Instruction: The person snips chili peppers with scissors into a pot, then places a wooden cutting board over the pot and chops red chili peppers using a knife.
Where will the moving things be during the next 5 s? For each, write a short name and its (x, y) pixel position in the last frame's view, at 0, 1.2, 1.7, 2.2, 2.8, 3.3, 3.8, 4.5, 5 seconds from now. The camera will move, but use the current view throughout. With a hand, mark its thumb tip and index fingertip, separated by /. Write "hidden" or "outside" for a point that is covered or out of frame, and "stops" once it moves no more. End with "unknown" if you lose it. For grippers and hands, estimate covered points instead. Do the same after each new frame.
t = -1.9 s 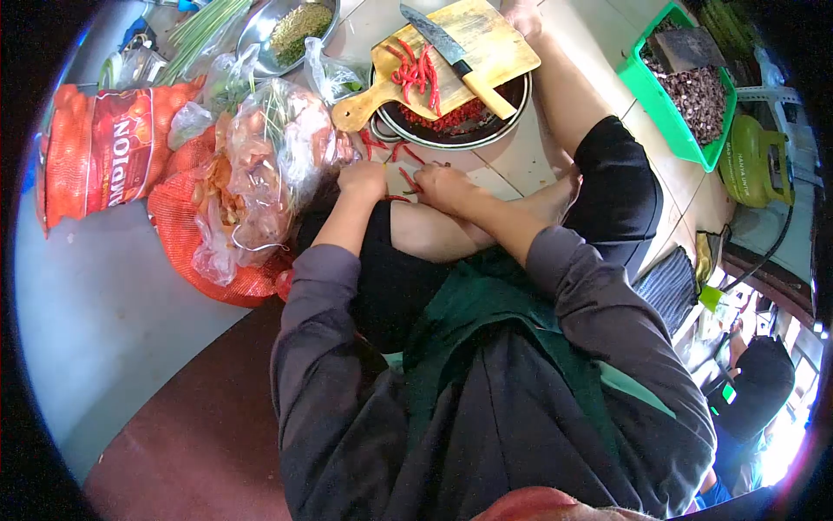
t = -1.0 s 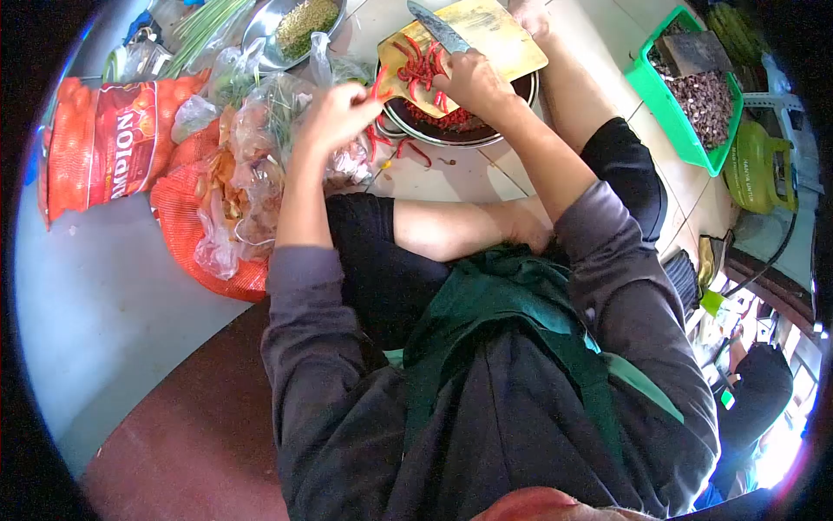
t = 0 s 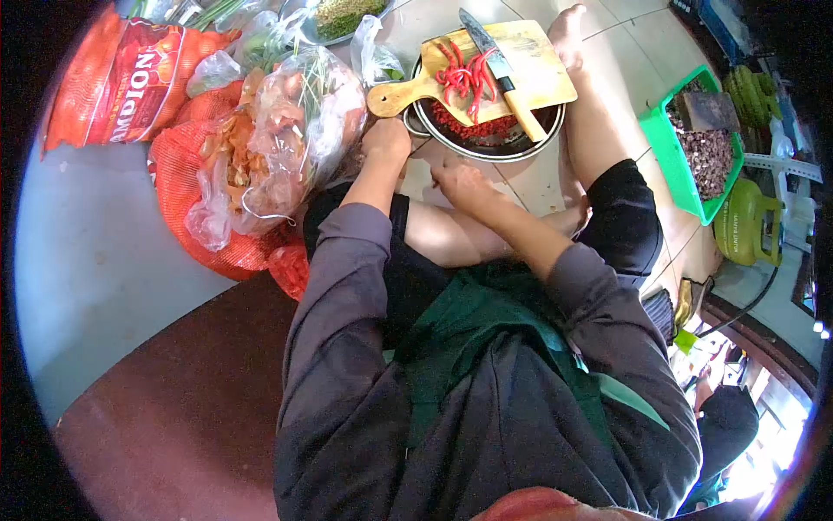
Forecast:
red chili pepper: hidden (453, 183) (453, 183) (453, 183) (453, 183) (453, 183) (458, 139) (466, 70) hidden
red chili pepper: hidden hidden hidden hidden hidden (447, 193) (441, 196) (485, 109) hidden
left hand: (399, 134)/(394, 134) (467, 72)/(450, 80) (450, 55)/(436, 41) (393, 150)/(390, 149) (392, 164)/(387, 161) (394, 144)/(384, 140) (424, 177)/(420, 170) (467, 86)/(454, 74) (378, 126)/(380, 124)
right hand: (442, 183)/(440, 178) (524, 118)/(530, 96) (502, 157)/(499, 147) (406, 155)/(399, 126) (416, 176)/(415, 167) (480, 101)/(481, 93) (456, 196)/(455, 190) (493, 107)/(503, 107) (407, 176)/(400, 161)

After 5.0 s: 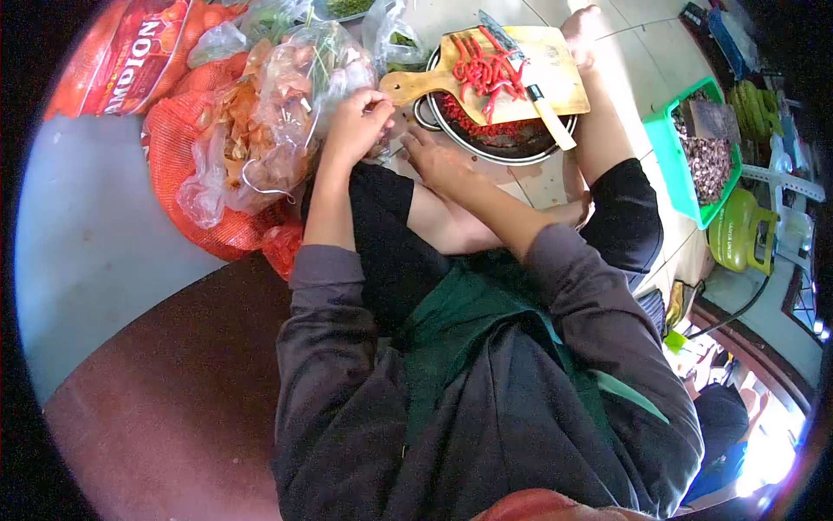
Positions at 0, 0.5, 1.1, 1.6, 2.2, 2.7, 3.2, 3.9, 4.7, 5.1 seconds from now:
kitchen knife with wooden handle: (526, 79) (526, 79) (526, 79) (525, 72) (594, 78) (582, 103) (571, 113) (580, 114) (565, 109) (553, 89)
left hand: (389, 105)/(390, 103) (386, 104)/(386, 97) (388, 107)/(387, 99) (430, 106)/(423, 98) (539, 90)/(509, 76) (527, 93)/(506, 76) (540, 92)/(518, 75) (545, 93)/(547, 78) stops
right hand: (413, 159)/(406, 143) (415, 152)/(412, 133) (427, 151)/(436, 138) (534, 113)/(545, 91) (604, 127)/(610, 99) (592, 150)/(598, 128) (580, 152)/(588, 133) (590, 153)/(596, 133) (577, 170)/(585, 128) (565, 145)/(570, 107)

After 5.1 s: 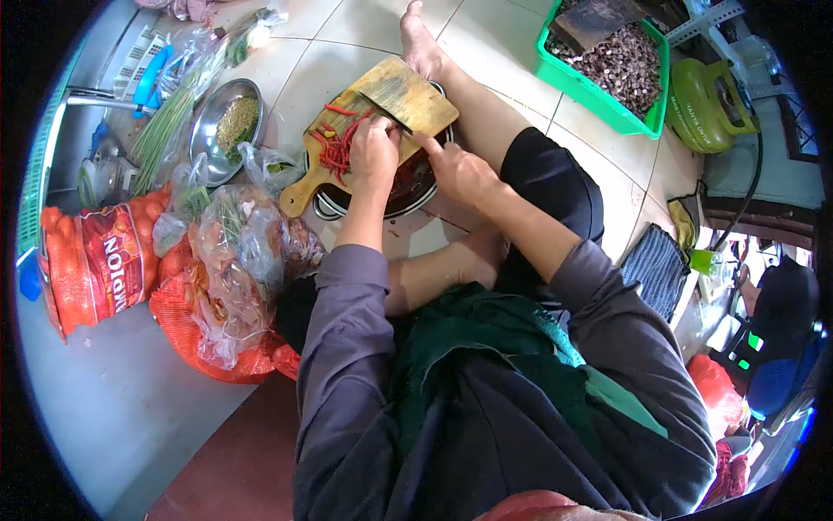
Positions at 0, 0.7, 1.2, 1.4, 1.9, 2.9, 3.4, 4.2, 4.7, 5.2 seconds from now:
kitchen knife with wooden handle: (402, 126) (412, 142) (404, 137) (406, 135) (406, 141) (402, 147) (396, 144) (391, 147) stops
bunch of red chili peppers: (348, 143) (347, 147) (344, 146) (342, 146) (339, 146) (336, 147) (334, 148) (330, 149) stops
left hand: (397, 130)/(390, 125) (394, 129)/(390, 124) (390, 130)/(386, 125) (388, 130)/(383, 125) (389, 132)/(383, 128) (383, 137)/(379, 133) (380, 137)/(374, 131) (377, 147)/(370, 139) (376, 145)/(366, 139) (368, 145)/(361, 140)
right hand: (441, 171)/(423, 134) (450, 192)/(432, 153) (440, 179)/(424, 145) (442, 175)/(426, 139) (444, 182)/(427, 147) (437, 187)/(425, 155) (432, 187)/(418, 155) (426, 182)/(411, 149) (421, 183)/(410, 153) (425, 187)/(409, 156)

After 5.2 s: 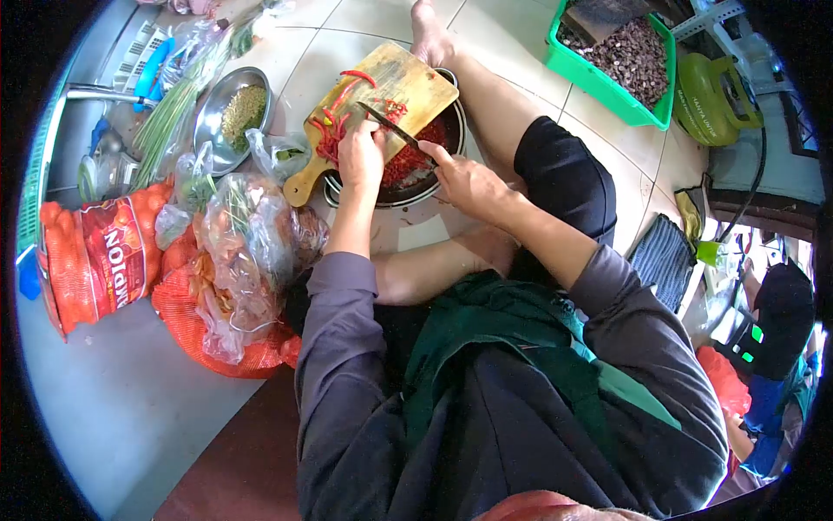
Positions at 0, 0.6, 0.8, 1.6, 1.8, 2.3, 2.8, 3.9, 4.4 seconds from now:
kitchen knife with wooden handle: (406, 137) (406, 131) (399, 131) (398, 109) (413, 110) (427, 145) (413, 137) (409, 144) (403, 145)
left hand: (382, 130)/(374, 125) (384, 132)/(378, 124) (387, 130)/(381, 124) (378, 135)/(371, 129) (392, 137)/(384, 130) (396, 137)/(390, 133) (393, 137)/(388, 132) (384, 135)/(380, 130) (383, 135)/(374, 133)
right hand: (442, 172)/(426, 140) (445, 172)/(429, 137) (440, 172)/(421, 139) (403, 143)/(412, 130) (418, 143)/(428, 128) (464, 189)/(456, 152) (447, 174)/(440, 137) (448, 185)/(435, 148) (439, 184)/(432, 147)

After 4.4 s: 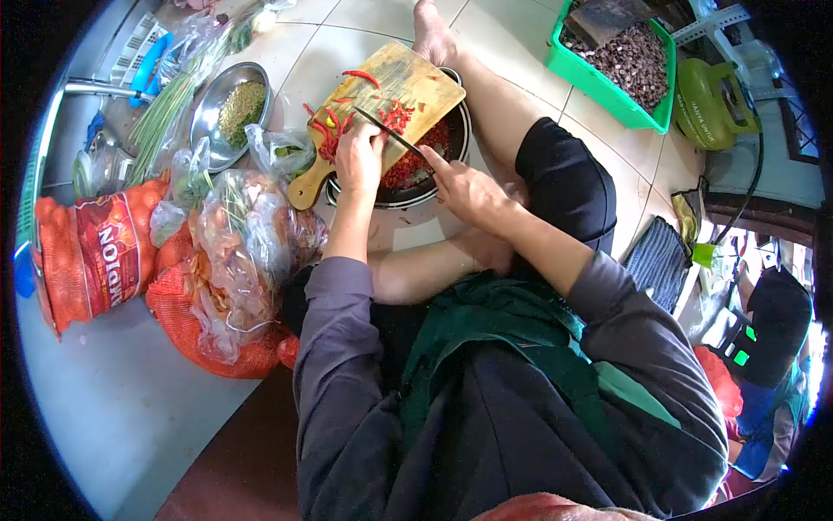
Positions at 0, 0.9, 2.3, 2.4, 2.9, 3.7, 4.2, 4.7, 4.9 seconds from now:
kitchen knife with wooden handle: (405, 143) (406, 140) (384, 131) (388, 130) (386, 127) (394, 143) (390, 145) (394, 105) (400, 104)
wooden cutting board: (381, 112) (381, 112) (381, 112) (381, 112) (381, 112) (381, 112) (381, 112) (358, 112) (366, 114)
left hand: (384, 133)/(375, 131) (378, 135)/(372, 131) (375, 138)/(371, 133) (375, 139)/(372, 134) (382, 136)/(378, 131) (375, 139)/(369, 135) (372, 145)/(367, 141) stops
right hand: (440, 183)/(433, 146) (442, 174)/(432, 142) (416, 163)/(409, 131) (413, 157)/(406, 127) (418, 157)/(407, 125) (428, 179)/(419, 143) (423, 183)/(417, 149) (394, 153)/(397, 141) (399, 146)/(402, 136)

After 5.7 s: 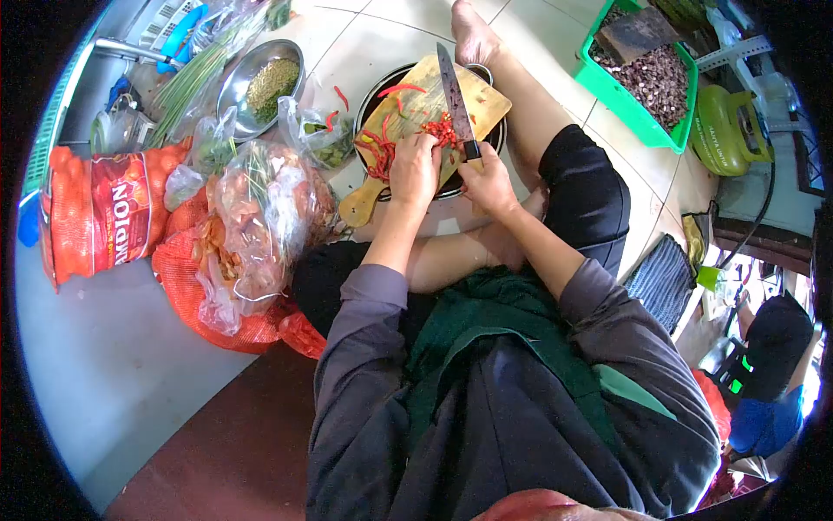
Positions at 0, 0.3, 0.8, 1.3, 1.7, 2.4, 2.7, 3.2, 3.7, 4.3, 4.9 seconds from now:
kitchen knife with wooden handle: (462, 121) (470, 139) (468, 161) (458, 150) (451, 143) (442, 142) (450, 148) (449, 149) (451, 149) (440, 146) (426, 131)
right hand: (463, 166)/(467, 153) (492, 176)/(495, 151) (504, 220)/(492, 175) (490, 202)/(480, 160) (486, 189)/(473, 151) (474, 184)/(464, 153) (477, 186)/(469, 151) (482, 189)/(471, 154) (483, 189)/(474, 155) (465, 182)/(457, 150) (458, 171)/(449, 140)

